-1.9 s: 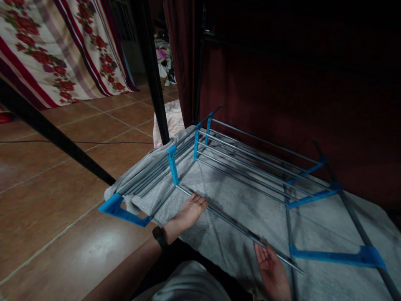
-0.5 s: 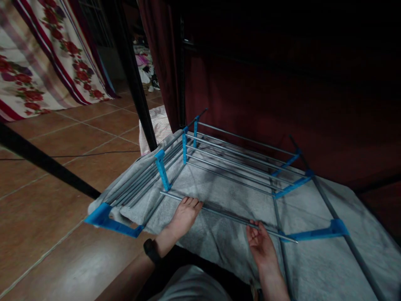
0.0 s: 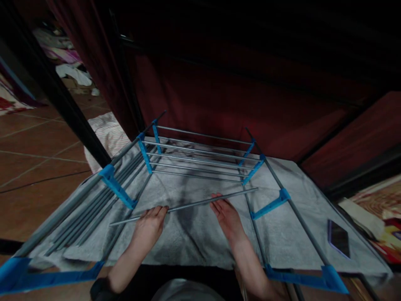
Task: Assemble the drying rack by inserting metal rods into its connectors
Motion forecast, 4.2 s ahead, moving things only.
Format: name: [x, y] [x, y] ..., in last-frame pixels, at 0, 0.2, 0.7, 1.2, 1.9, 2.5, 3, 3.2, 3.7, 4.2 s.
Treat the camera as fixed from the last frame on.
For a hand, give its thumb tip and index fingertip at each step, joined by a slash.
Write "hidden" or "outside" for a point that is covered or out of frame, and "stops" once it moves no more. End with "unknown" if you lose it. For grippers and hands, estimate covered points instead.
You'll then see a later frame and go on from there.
gray metal rod: [187, 206] [194, 199] [227, 157] [178, 185] [194, 204] [174, 206] [177, 207] [178, 208] [180, 210] [178, 213]
left hand: [158, 217]/[168, 212] [174, 211]/[178, 206] [196, 203]/[199, 196] [194, 212]/[203, 206] [191, 210]/[196, 201] [170, 209]/[178, 204] [174, 211]/[176, 207] [175, 212]/[176, 208] [177, 215]/[177, 213] [178, 216]/[177, 215]
right hand: [218, 200]/[218, 197] [219, 186]/[216, 182] [214, 174]/[211, 167] [195, 191]/[188, 186] [199, 207]/[194, 205] [237, 198]/[244, 194] [236, 196]/[239, 196] [238, 195]/[242, 198] [240, 195]/[241, 198] [240, 197]/[241, 201]

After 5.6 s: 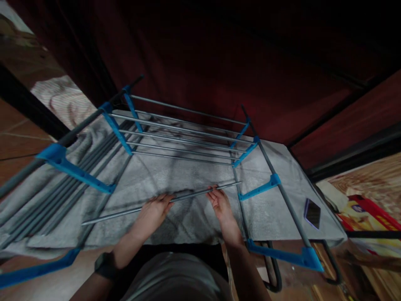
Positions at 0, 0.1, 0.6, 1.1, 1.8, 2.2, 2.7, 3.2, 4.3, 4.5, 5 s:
gray metal rod: [173, 200] [177, 198] [187, 195] [188, 193] [188, 188] [169, 190] [157, 161] [199, 151] [169, 195] stops
left hand: [171, 202]/[175, 200] [168, 203]/[174, 198] [160, 204]/[167, 201] [159, 203]/[165, 196] [124, 195]/[99, 181] [146, 199]/[146, 188] [168, 172]/[171, 166] [199, 162]/[208, 148] [167, 197]/[168, 196] [164, 199]/[164, 198] [165, 202]/[166, 200]
right hand: [214, 190]/[217, 190] [215, 190]/[219, 190] [223, 187]/[224, 189] [216, 189]/[219, 191] [217, 184]/[220, 184] [213, 181]/[214, 179] [197, 174]/[199, 173] [193, 182]/[193, 182] [219, 181]/[221, 182] [221, 186]/[225, 189] [224, 186]/[228, 189]

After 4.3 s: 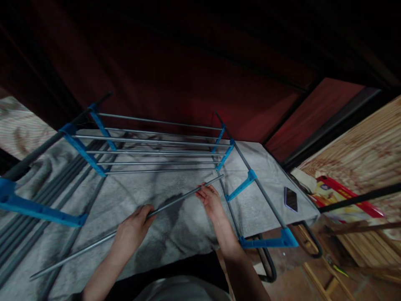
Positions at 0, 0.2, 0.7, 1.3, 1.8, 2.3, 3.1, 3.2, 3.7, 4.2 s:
gray metal rod: [154, 212] [154, 215] [155, 215] [158, 215] [160, 214] [168, 208] [165, 206] [161, 209] [151, 215] [154, 216]
left hand: [152, 215]/[153, 214] [148, 218]/[148, 217] [150, 221]/[151, 218] [154, 220]/[155, 218] [153, 220]/[154, 219] [154, 219]/[156, 217] [149, 216]/[155, 213] [145, 219]/[153, 215] [142, 222]/[144, 219] [142, 224]/[142, 223]
right hand: [202, 187]/[205, 188] [206, 192]/[210, 194] [209, 191]/[213, 193] [203, 193]/[207, 193] [210, 187]/[211, 188] [210, 188]/[212, 187] [206, 196]/[207, 194] [205, 197]/[206, 195] [204, 200]/[206, 199] [206, 200]/[208, 201]

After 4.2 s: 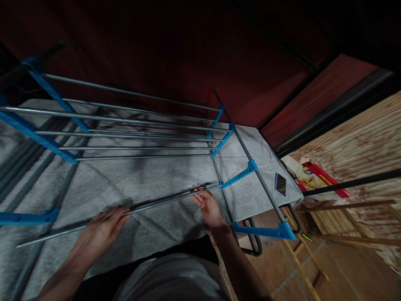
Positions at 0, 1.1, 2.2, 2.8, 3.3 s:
left hand: [129, 217]/[129, 214] [131, 215]/[131, 211] [136, 212]/[135, 210] [135, 212]/[136, 210] [159, 188]/[162, 183]
right hand: [200, 190]/[202, 190] [216, 194]/[216, 193] [222, 187]/[222, 188] stops

